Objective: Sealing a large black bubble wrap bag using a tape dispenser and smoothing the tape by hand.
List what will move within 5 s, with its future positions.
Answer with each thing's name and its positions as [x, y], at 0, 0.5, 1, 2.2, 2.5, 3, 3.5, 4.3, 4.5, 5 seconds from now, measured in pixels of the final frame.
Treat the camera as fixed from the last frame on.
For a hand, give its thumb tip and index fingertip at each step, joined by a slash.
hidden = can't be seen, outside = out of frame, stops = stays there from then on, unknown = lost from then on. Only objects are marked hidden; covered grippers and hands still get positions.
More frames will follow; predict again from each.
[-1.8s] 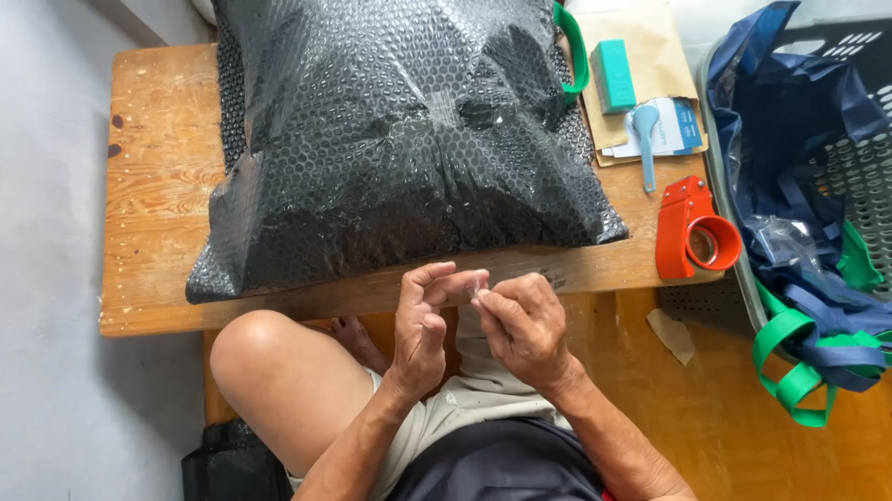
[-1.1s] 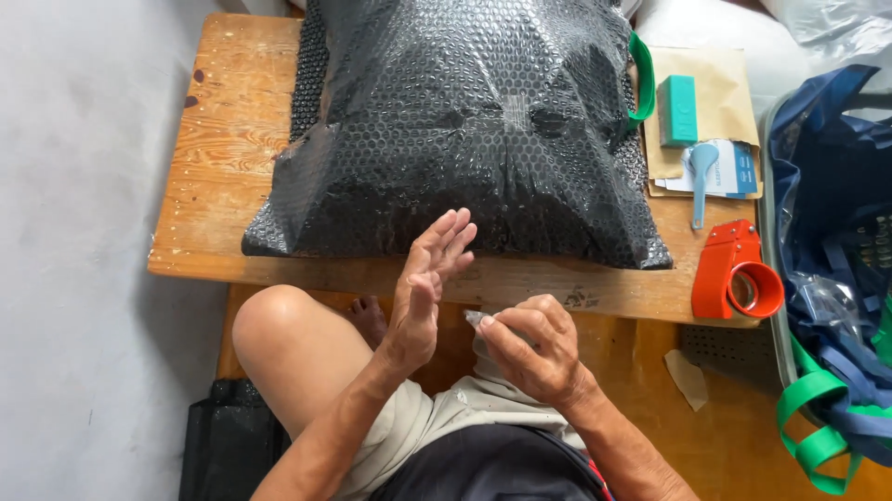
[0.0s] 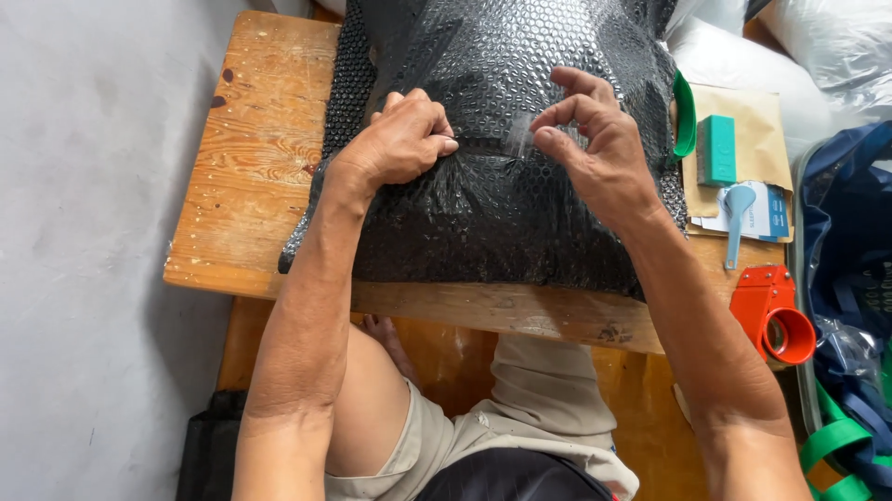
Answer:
large black bubble wrap bag: [499, 139] [503, 139] [502, 136] [502, 130] [501, 132] [503, 134] [497, 135] [504, 132] [509, 133] [516, 130]
piece of clear tape: [519, 134] [474, 131] [471, 132] [464, 129] [456, 129] hidden hidden hidden hidden hidden
left hand: [454, 140]/[439, 154] [451, 136]/[446, 146] [452, 134]/[448, 145] [445, 137]/[434, 149] [452, 148]/[429, 122] [457, 158]/[436, 128] [459, 128]/[433, 126] [469, 141]/[434, 125] [463, 142]/[436, 128] [461, 130]/[470, 108]
right hand: [532, 141]/[534, 140] [486, 131]/[494, 136] [481, 129]/[488, 135] [454, 133]/[506, 92] [452, 118]/[510, 67] [465, 136]/[509, 73] [467, 112]/[505, 77] [475, 155]/[497, 82] [493, 150]/[501, 87] [546, 136]/[590, 88]

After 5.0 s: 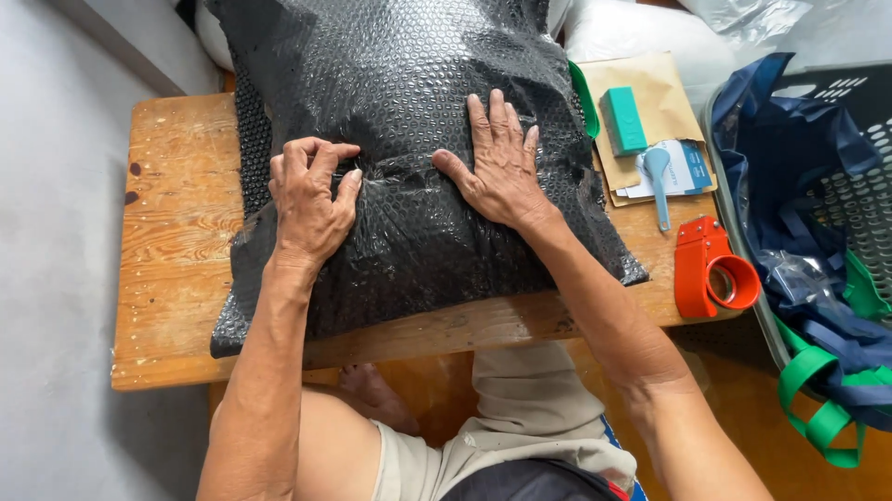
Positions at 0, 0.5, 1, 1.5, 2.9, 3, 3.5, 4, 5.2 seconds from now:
large black bubble wrap bag: [415, 156] [418, 154] [424, 155] [424, 159] [390, 149] [396, 153] [388, 175] [390, 172] [374, 185]
left hand: [353, 175]/[355, 152] [377, 187]/[356, 151] [313, 143]/[277, 117] [359, 180]/[330, 196] [333, 225]/[267, 143] [368, 231]/[329, 153] [417, 255]/[428, 197] [410, 251]/[439, 214] [528, 262]/[550, 242]
right hand: [441, 158]/[474, 99] [443, 157]/[472, 101] [465, 176]/[517, 117] [486, 201]/[499, 146] [487, 202]/[504, 118] [482, 210]/[502, 134] [469, 226]/[486, 170] [454, 231]/[446, 210] [658, 275]/[698, 278]

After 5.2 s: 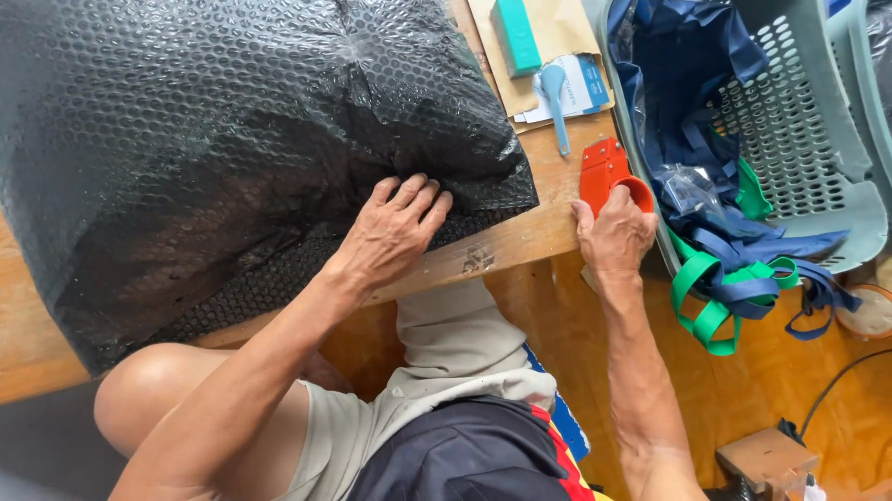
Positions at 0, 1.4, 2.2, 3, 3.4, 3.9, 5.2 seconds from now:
large black bubble wrap bag: [244, 146] [287, 139] stops
orange tape dispenser: [610, 181] [444, 346] [440, 357] [440, 357] [438, 358] [441, 352] [570, 284]
left hand: [430, 213]/[449, 189] [398, 306]/[401, 301] [405, 312]/[396, 297] [396, 309]/[385, 291] [396, 309]/[383, 291] [398, 309]/[383, 287] [501, 355]/[490, 299]
right hand: [572, 204]/[609, 202] [441, 389]/[452, 357] [441, 399]/[450, 368] [440, 396]/[449, 367] [438, 397]/[447, 365] [439, 390]/[450, 364] [544, 309]/[568, 305]

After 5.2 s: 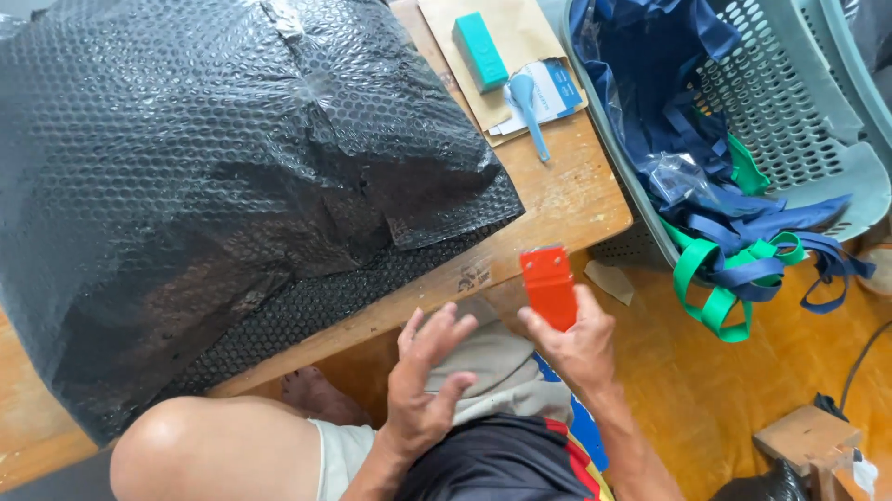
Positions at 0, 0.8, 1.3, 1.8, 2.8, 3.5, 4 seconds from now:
orange tape dispenser: [549, 288] [573, 176] stops
piece of clear tape: hidden [452, 297] [449, 301] [461, 312] [535, 263] [534, 261] hidden
left hand: [479, 376]/[458, 320] [366, 351]/[421, 284] [381, 365]/[418, 286] [455, 397]/[422, 287] [469, 370]/[430, 286] [464, 359]/[423, 286] [460, 350]/[428, 287]
right hand: [527, 316]/[551, 309] [509, 233]/[526, 214] [461, 302]/[460, 292] [462, 318]/[465, 310] [537, 261]/[558, 260] [532, 250]/[552, 256] [545, 205]/[586, 194]

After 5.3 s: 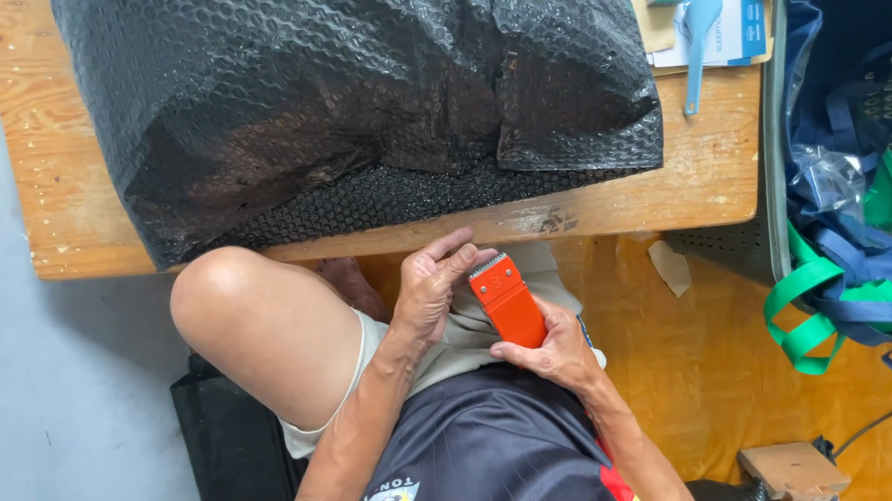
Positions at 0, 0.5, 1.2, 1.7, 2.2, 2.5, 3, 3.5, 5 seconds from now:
orange tape dispenser: [509, 302] [493, 307] [506, 298] [549, 329] [627, 278] [783, 145] [775, 144] stops
piece of clear tape: hidden hidden [485, 253] [546, 294] [557, 268] [563, 251] [552, 245] [545, 264] [695, 230]
left hand: [472, 251]/[468, 230] [455, 251]/[439, 228] [489, 263]/[461, 222] [539, 321]/[567, 318] [591, 382]/[591, 330] [506, 308]/[528, 230] [445, 271]/[521, 215] [497, 324]/[513, 219] [537, 307]/[509, 215]
right hand: [491, 354]/[505, 328] [481, 355]/[494, 326] [492, 336]/[508, 319] [531, 373]/[535, 354] [598, 307]/[614, 289] [723, 167]/[761, 182] [653, 204]/[683, 186] [558, 261]/[559, 258] [716, 217]/[721, 236]

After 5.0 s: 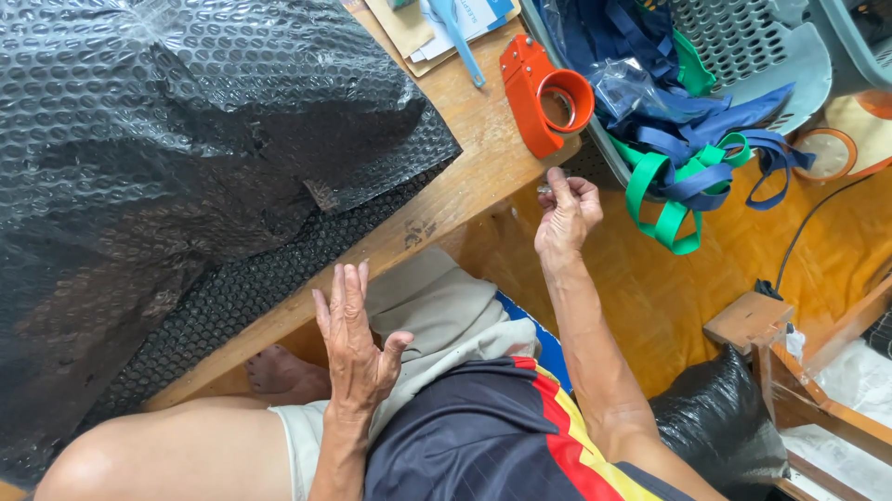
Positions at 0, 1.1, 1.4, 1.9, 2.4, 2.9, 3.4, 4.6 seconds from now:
orange tape dispenser: [542, 96] [531, 158] [444, 305] [400, 335] [392, 344] [396, 346] [398, 345] [403, 332]
left hand: [418, 340]/[354, 269] [391, 317]/[370, 273] [320, 311]/[367, 259] [329, 315]/[343, 280] [346, 313]/[323, 293] [350, 309]/[324, 291] [345, 305]/[317, 287] [350, 305]/[312, 285]
right hand: [556, 167]/[571, 180] [516, 185]/[536, 185] [450, 329]/[461, 320] [413, 367]/[424, 354] [412, 391]/[418, 358] [414, 382]/[421, 357] [416, 379]/[423, 358] [417, 369]/[427, 354]

